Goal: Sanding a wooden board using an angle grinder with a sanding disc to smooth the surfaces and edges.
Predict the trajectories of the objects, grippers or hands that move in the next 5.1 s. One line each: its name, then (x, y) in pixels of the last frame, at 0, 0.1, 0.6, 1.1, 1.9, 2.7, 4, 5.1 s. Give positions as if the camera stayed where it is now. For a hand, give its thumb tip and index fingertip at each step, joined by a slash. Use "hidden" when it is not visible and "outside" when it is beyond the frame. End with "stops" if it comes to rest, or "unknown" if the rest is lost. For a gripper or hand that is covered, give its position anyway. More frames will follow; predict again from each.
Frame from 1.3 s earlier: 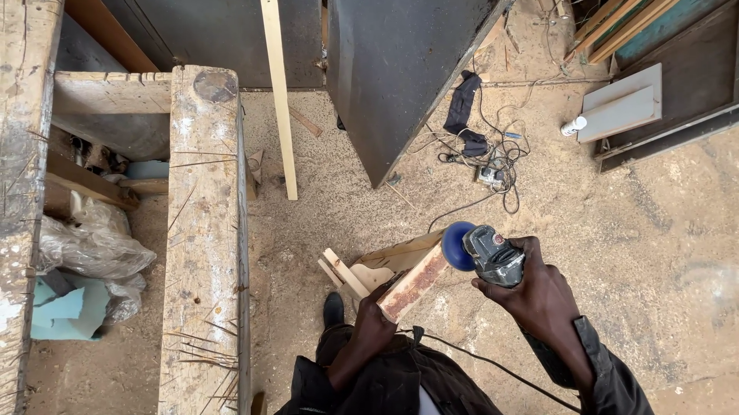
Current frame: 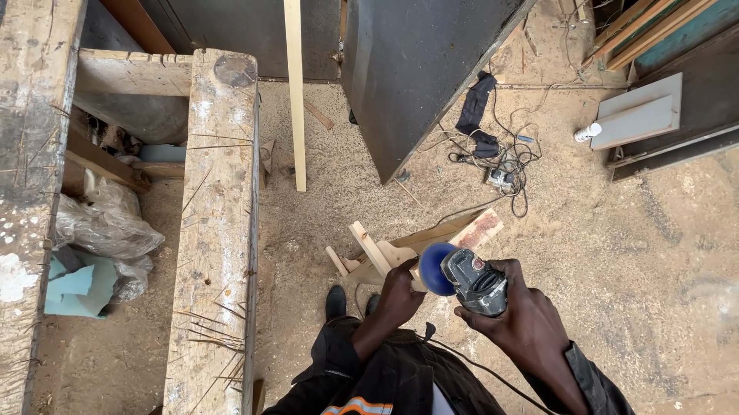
angle grinder with blue sanding disc: (471, 280) (473, 280) (469, 281) (476, 270) (472, 271) (474, 273) (549, 312) (546, 302)
wooden board with reddish edge: (458, 239) (455, 237) (449, 234) (460, 230) (455, 232) (450, 230) (405, 264) (427, 275)
left hand: (418, 288)/(425, 254) (417, 286)/(421, 248) (416, 287)/(421, 248) (416, 286)/(423, 251) (417, 285)/(420, 248) (417, 282)/(423, 244) (375, 298)/(370, 276) (405, 324)/(402, 281)
right hand: (460, 314)/(491, 269) (460, 315)/(493, 270) (458, 313)/(489, 268) (465, 302)/(497, 261) (461, 304)/(493, 261) (462, 304)/(493, 262) (525, 322)/(564, 318) (521, 322)/(560, 304)

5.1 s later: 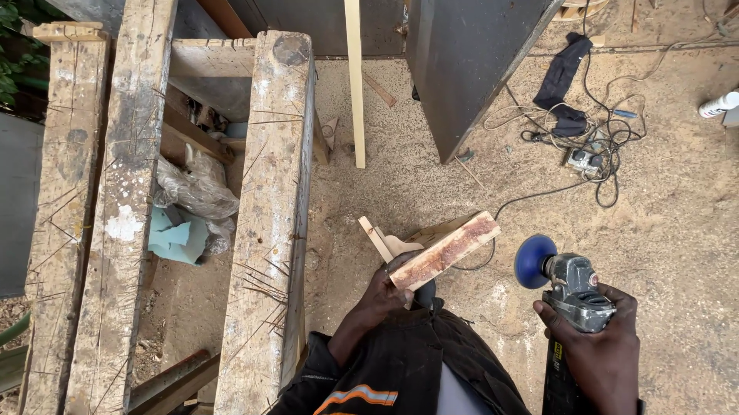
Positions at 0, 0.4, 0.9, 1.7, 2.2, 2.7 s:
angle grinder with blue sanding disc: (574, 292) (494, 283) (424, 291) (556, 317) (566, 340) (588, 353)
wooden board with reddish edge: (445, 250) (434, 256) (436, 240) (422, 230) (433, 226) (459, 232)
left hand: (414, 294)/(421, 254) (423, 284)/(423, 256) (407, 280)/(415, 259) (402, 263)/(401, 238) (411, 238)/(394, 236) (451, 217)/(417, 224)
right hand: (539, 309)/(593, 296) (469, 316)/(520, 274) (411, 323)/(447, 272) (520, 326)/(583, 324) (536, 344)/(584, 352) (557, 355)/(600, 365)

